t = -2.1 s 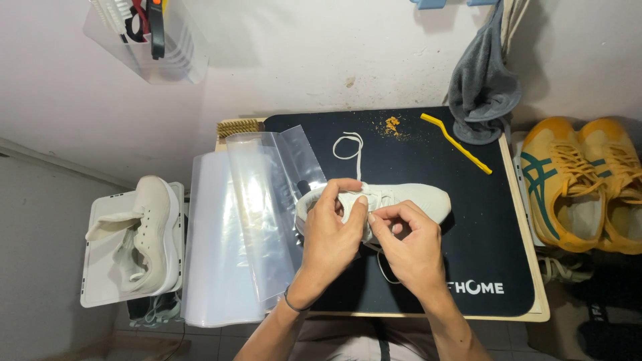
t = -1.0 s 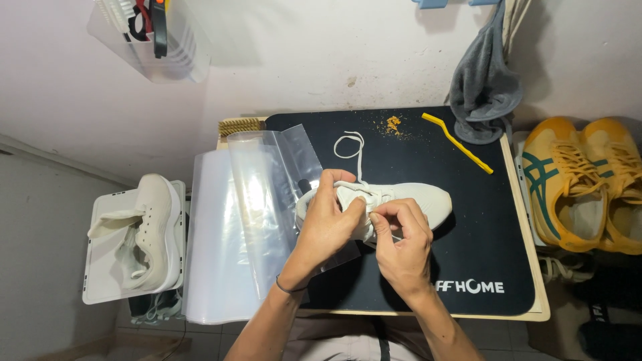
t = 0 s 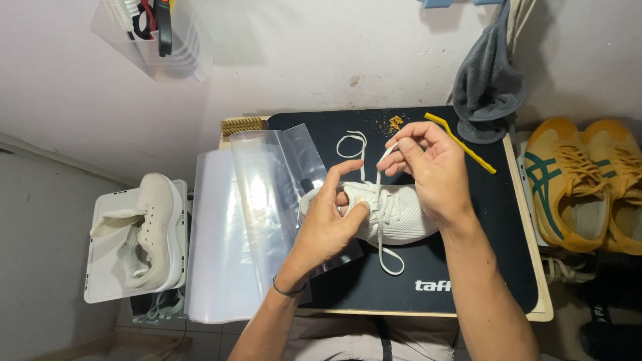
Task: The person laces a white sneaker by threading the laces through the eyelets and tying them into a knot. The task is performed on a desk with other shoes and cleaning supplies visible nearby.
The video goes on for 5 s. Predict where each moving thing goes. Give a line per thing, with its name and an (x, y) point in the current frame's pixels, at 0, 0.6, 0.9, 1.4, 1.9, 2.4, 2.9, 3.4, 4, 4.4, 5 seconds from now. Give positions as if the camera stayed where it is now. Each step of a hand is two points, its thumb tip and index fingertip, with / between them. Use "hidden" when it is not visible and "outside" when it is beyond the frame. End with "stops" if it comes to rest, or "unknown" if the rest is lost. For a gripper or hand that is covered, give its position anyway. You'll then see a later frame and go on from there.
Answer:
white knit sneaker: (379, 213) (382, 212) (383, 216) (383, 212) (383, 212) (382, 214) (382, 213) (384, 212) (388, 220) stops
white shoelace: (378, 189) (377, 186) (375, 198) (390, 187) (400, 187) (382, 203) (381, 193) (383, 189) (373, 191) stops
left hand: (358, 211)/(358, 167) (369, 209)/(360, 169) (363, 207)/(350, 169) (362, 207)/(353, 169) (365, 201)/(362, 168) (362, 208)/(353, 169) (364, 207)/(361, 172) (372, 218)/(361, 173) (378, 219)/(363, 176) stops
right hand: (403, 136)/(396, 135) (397, 147)/(397, 137) (379, 201)/(369, 196) (436, 128)/(433, 132) (506, 125)/(503, 127) (383, 199)/(380, 196) (383, 177)/(386, 180) (387, 170)/(383, 164) (375, 208)/(379, 204) (377, 196)/(380, 198) (380, 211)/(383, 206)

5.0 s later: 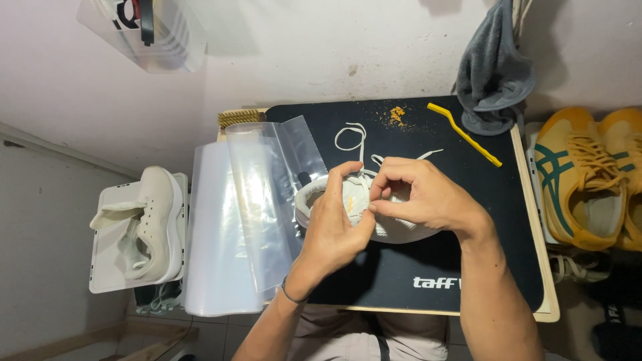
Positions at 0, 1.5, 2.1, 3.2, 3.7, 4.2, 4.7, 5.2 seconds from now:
white knit sneaker: (381, 219) (368, 204) (373, 197) (366, 209) (371, 199) (368, 201) (361, 202) (365, 206)
white shoelace: (365, 183) (366, 187) (367, 190) (362, 190) (363, 193) (367, 196) (363, 186) (367, 190)
left hand: (369, 217)/(361, 168) (358, 199)/(349, 169) (351, 195)/(348, 174) (353, 212)/(342, 171) (350, 213)/(342, 171) (356, 217)/(345, 171) (363, 212)/(344, 169) (358, 210)/(340, 170)
right hand: (372, 207)/(376, 201) (372, 216)/(378, 211) (369, 212)/(367, 216) (361, 192)/(363, 192) (364, 209)/(369, 208) (370, 215)/(374, 212) (366, 199)/(367, 204) (371, 195)/(366, 198)

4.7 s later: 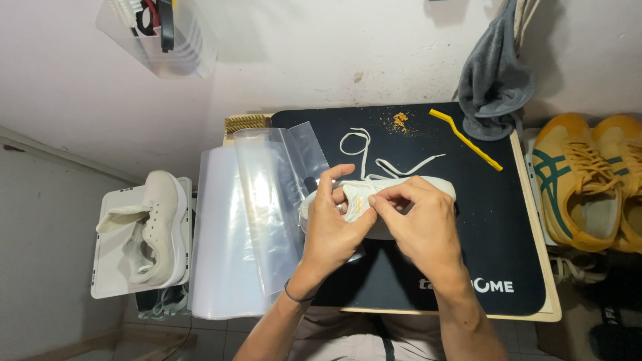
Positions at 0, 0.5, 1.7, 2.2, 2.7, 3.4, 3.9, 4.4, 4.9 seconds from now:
white shoelace: (373, 188) (377, 191) (378, 194) (376, 201) (375, 197) (376, 200) (377, 207) (375, 200) (379, 211)
left hand: (374, 212)/(354, 171) (369, 211)/(350, 172) (370, 197)/(352, 173) (364, 201)/(351, 173) (364, 202)/(349, 174) (365, 201)/(350, 173) (360, 198)/(347, 172) stops
right hand: (377, 200)/(377, 205) (381, 197)/(376, 199) (380, 211)/(380, 213) (390, 213)/(384, 223) (380, 210)/(378, 209) (384, 219)/(389, 205) (408, 241)/(406, 254) (373, 211)/(380, 205) (422, 205)/(413, 231)

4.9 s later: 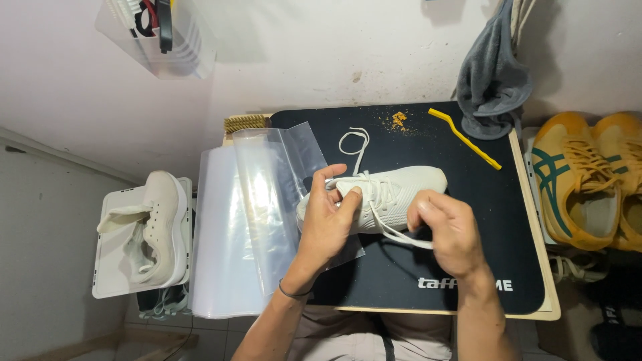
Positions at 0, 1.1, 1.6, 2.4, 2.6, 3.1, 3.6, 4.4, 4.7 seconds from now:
white shoelace: (376, 210) (379, 208) (378, 205) (367, 186) (372, 186) (371, 185) (375, 197) (376, 192) (373, 209)
left hand: (356, 194)/(344, 169) (353, 194)/(341, 170) (357, 200)/(346, 166) (375, 205)/(373, 203) (374, 204)/(374, 201) (380, 207)/(380, 202) (373, 195)/(376, 199) (379, 194)/(384, 202) (371, 191)/(377, 200)
right hand: (419, 203)/(410, 229) (419, 216)/(412, 210) (383, 219)/(383, 220) (370, 147)/(354, 131) (383, 158)/(378, 168) (372, 196)/(372, 190) (380, 247)/(373, 244) (376, 215)/(370, 215) (383, 261)/(384, 269)

